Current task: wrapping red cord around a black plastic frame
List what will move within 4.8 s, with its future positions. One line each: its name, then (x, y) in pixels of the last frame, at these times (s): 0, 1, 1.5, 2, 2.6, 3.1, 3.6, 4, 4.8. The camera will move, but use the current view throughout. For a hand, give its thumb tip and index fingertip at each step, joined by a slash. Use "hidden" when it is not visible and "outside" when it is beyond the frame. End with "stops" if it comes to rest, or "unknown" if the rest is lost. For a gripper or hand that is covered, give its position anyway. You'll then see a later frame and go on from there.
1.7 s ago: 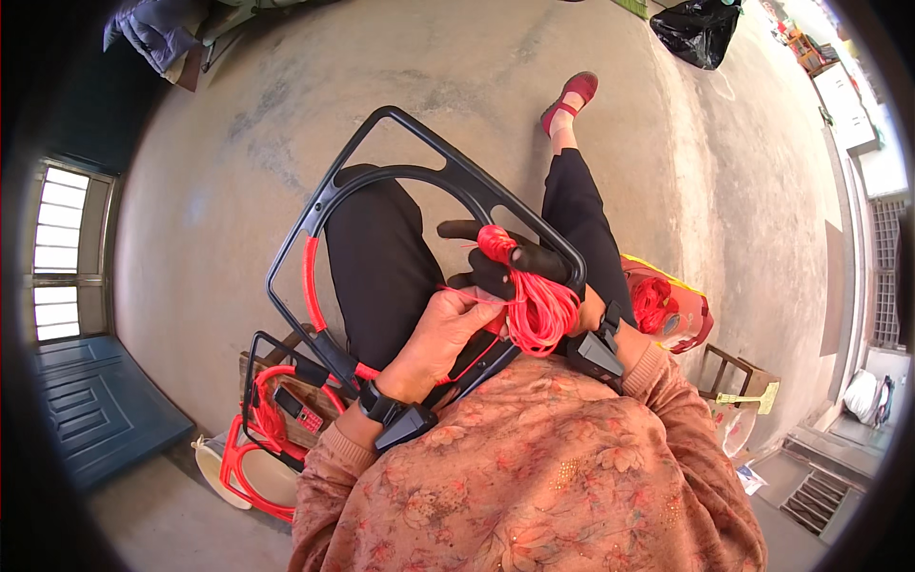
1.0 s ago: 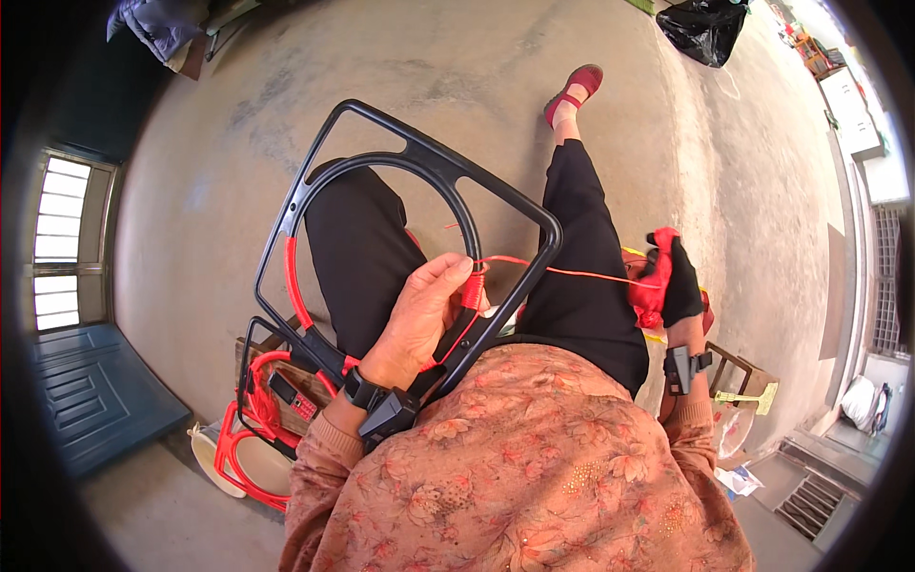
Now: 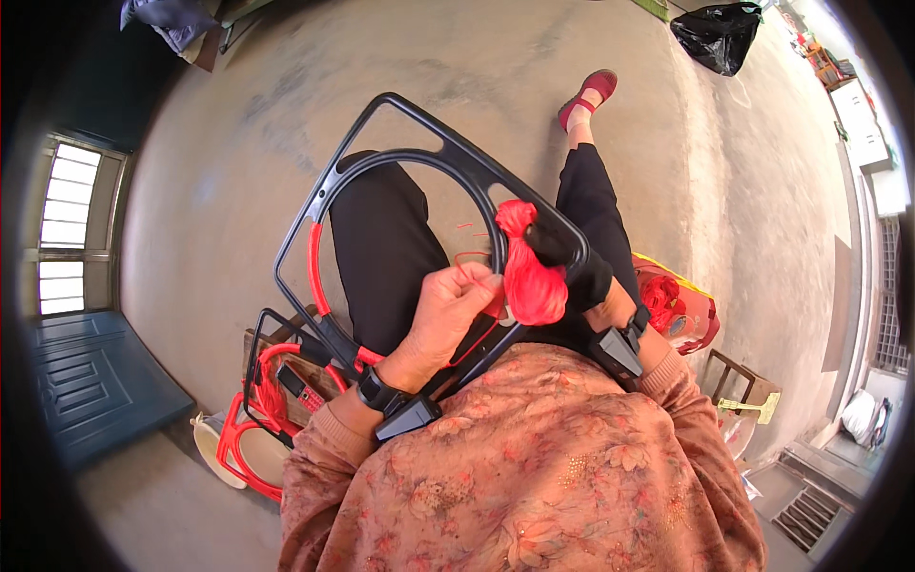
red cord bundle: (530, 272) (666, 280) (532, 205) (537, 289) (635, 274) (494, 262) (547, 286) (659, 298) (509, 213)
left hand: (491, 277)/(499, 286) (485, 263)/(495, 276) (508, 277)/(517, 291) (502, 280)/(516, 281) (490, 263)/(501, 276) (504, 279)/(519, 285) (505, 274)/(514, 285) (497, 262)/(508, 276) (509, 277)/(518, 290)
right hand: (534, 227)/(505, 217) (680, 242)/(664, 243) (563, 237)/(561, 221) (527, 247)/(483, 227) (661, 245)/(640, 238) (523, 253)/(494, 230) (539, 240)/(505, 235) (667, 254)/(646, 250) (569, 246)/(566, 230)

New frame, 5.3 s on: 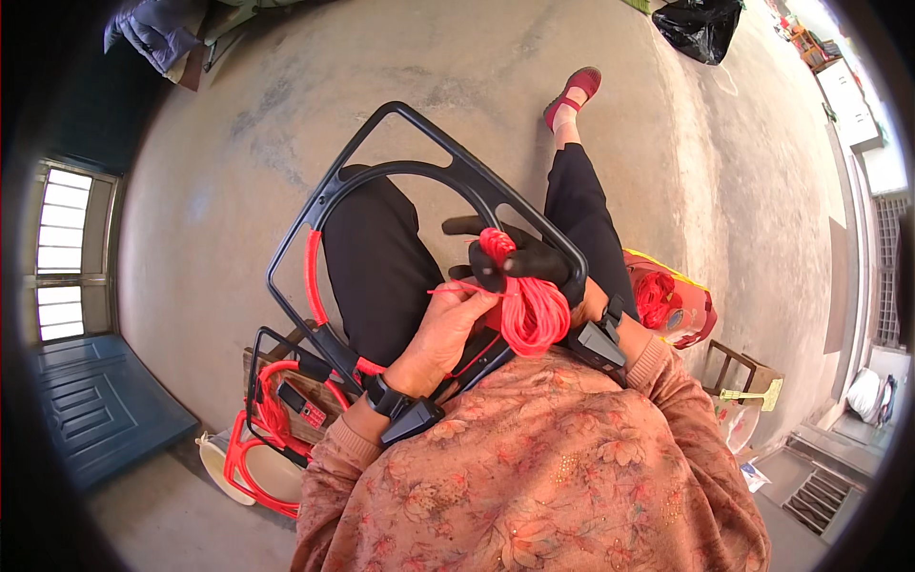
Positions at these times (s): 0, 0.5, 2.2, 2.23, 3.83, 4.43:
black plastic frame: (417, 259) (405, 260) (400, 268) (401, 267) (414, 263) (423, 259)
red cord bundle: (529, 300) (656, 277) (615, 268) (637, 269) (705, 300) (663, 307)
left hand: (495, 287)/(507, 280) (483, 269)/(497, 281) (478, 274)/(489, 286) (480, 275)/(490, 287) (492, 278)/(504, 293) (510, 287)/(523, 306)
right hand: (503, 261)/(468, 238) (674, 236)/(660, 239) (611, 237)/(588, 230) (636, 233)/(613, 227) (719, 265)/(711, 261) (678, 279)/(663, 280)

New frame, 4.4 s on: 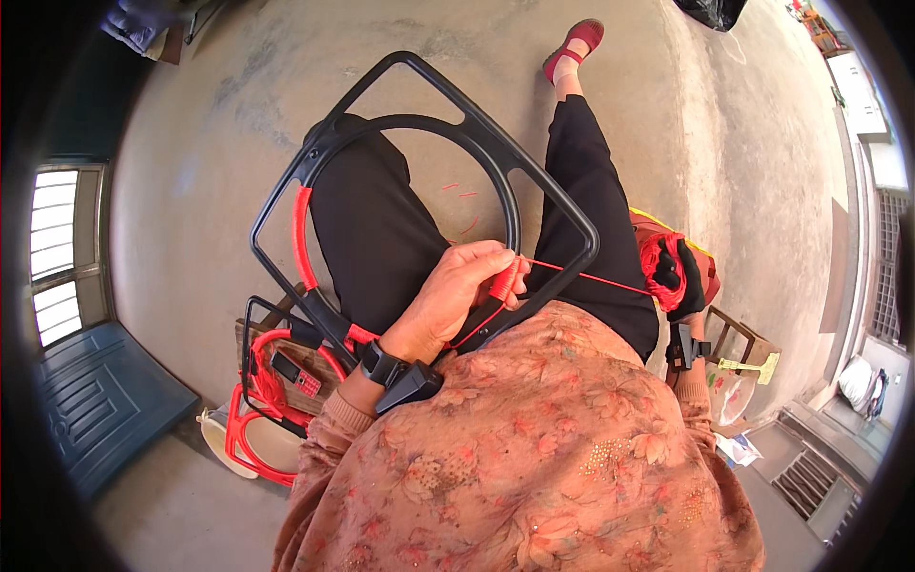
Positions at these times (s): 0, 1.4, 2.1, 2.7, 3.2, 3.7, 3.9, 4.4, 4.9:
black plastic frame: (415, 219) (439, 215) (420, 225) (407, 229) (437, 225) (421, 224) stops
red cord bundle: (666, 272) (558, 258) (582, 195) (669, 259) (463, 218) (552, 249) (627, 271) (593, 181) (550, 267)
left hand: (510, 248)/(524, 268) (524, 263)/(529, 281) (511, 251)/(515, 265) (491, 243)/(502, 254) (520, 269)/(529, 283) (514, 264)/(520, 280) (504, 255)/(514, 271) (506, 257)/(511, 274) (509, 256)/(520, 272)
right hand: (683, 244)/(668, 243) (544, 246)/(512, 216) (613, 183)/(593, 176) (689, 231)/(671, 221) (562, 239)/(544, 199) (554, 254)/(531, 218) (629, 290)/(627, 254) (586, 184)/(594, 163) (537, 234)/(507, 203)

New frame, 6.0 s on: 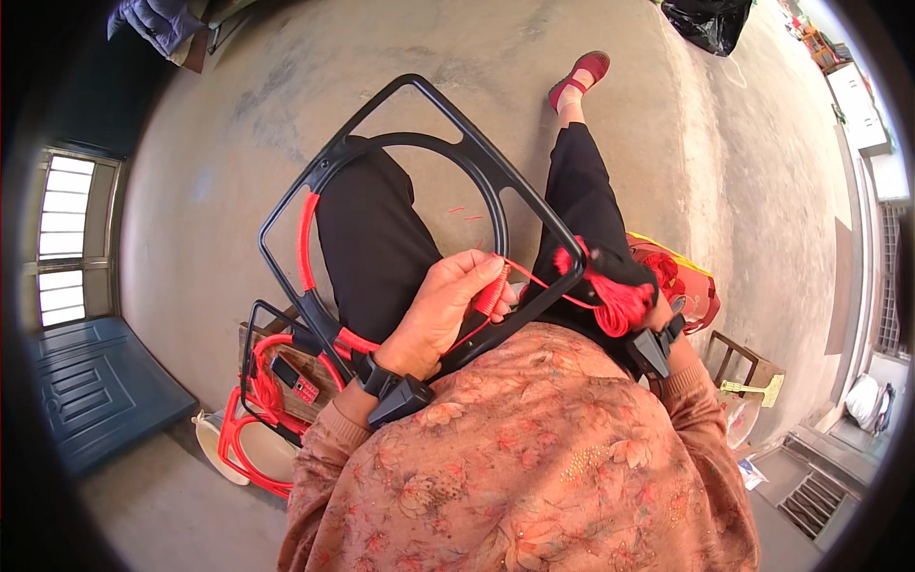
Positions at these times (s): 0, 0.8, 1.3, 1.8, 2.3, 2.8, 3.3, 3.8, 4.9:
black plastic frame: (413, 236) (429, 236) (429, 237) (421, 235) (401, 238) (437, 233) (423, 234) (407, 242) (433, 212)
red cord bundle: (608, 293) (542, 197) (570, 277) (562, 299) (676, 261) (489, 193) (548, 278) (659, 282) (539, 261)
left hand: (497, 258)/(505, 276) (508, 268)/(520, 285) (511, 269)/(519, 286) (499, 255)/(509, 268) (478, 252)/(489, 266) (517, 278)/(528, 295) (501, 265)/(510, 284) (489, 260)/(495, 277) (493, 267)/(499, 273)
right hand: (601, 279)/(586, 259) (554, 194)/(563, 176) (537, 250)/(513, 224) (595, 292)/(579, 280) (676, 219)/(656, 216) (542, 180)/(544, 166) (540, 260)/(526, 245) (689, 254)/(667, 240) (505, 233)/(482, 212)

